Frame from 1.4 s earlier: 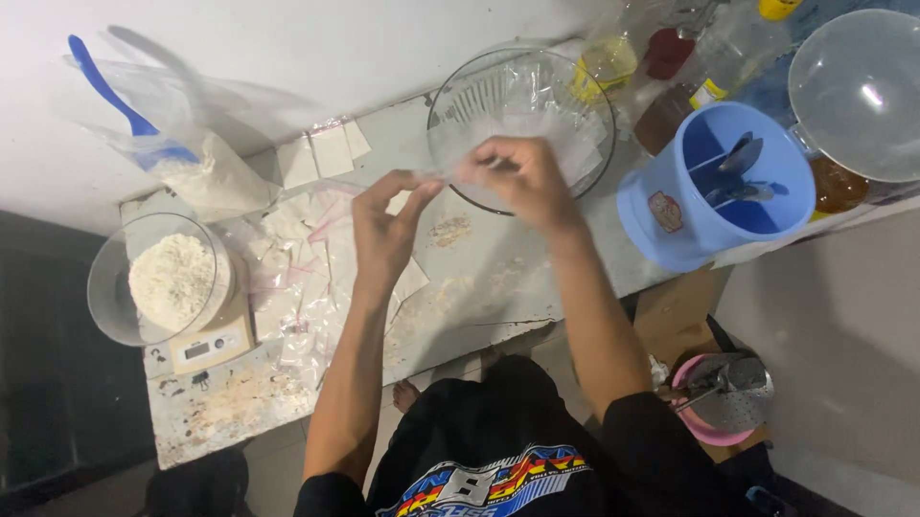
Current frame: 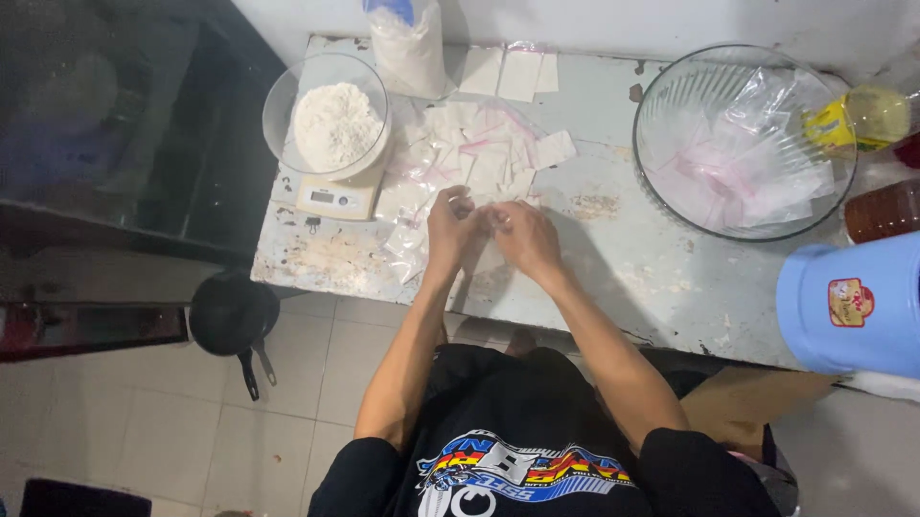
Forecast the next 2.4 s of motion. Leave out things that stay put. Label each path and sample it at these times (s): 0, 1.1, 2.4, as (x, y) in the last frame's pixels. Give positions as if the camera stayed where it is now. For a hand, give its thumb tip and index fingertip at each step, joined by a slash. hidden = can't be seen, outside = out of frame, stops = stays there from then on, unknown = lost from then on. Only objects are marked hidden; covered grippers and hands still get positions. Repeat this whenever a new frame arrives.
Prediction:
small zip bag of white powder: (484, 215) (336, 168) (391, 161)
left hand: (488, 210)/(463, 190) (321, 160)/(327, 161) (382, 144)/(388, 141)
right hand: (496, 230)/(493, 213) (353, 175)/(349, 172) (398, 161)/(393, 153)

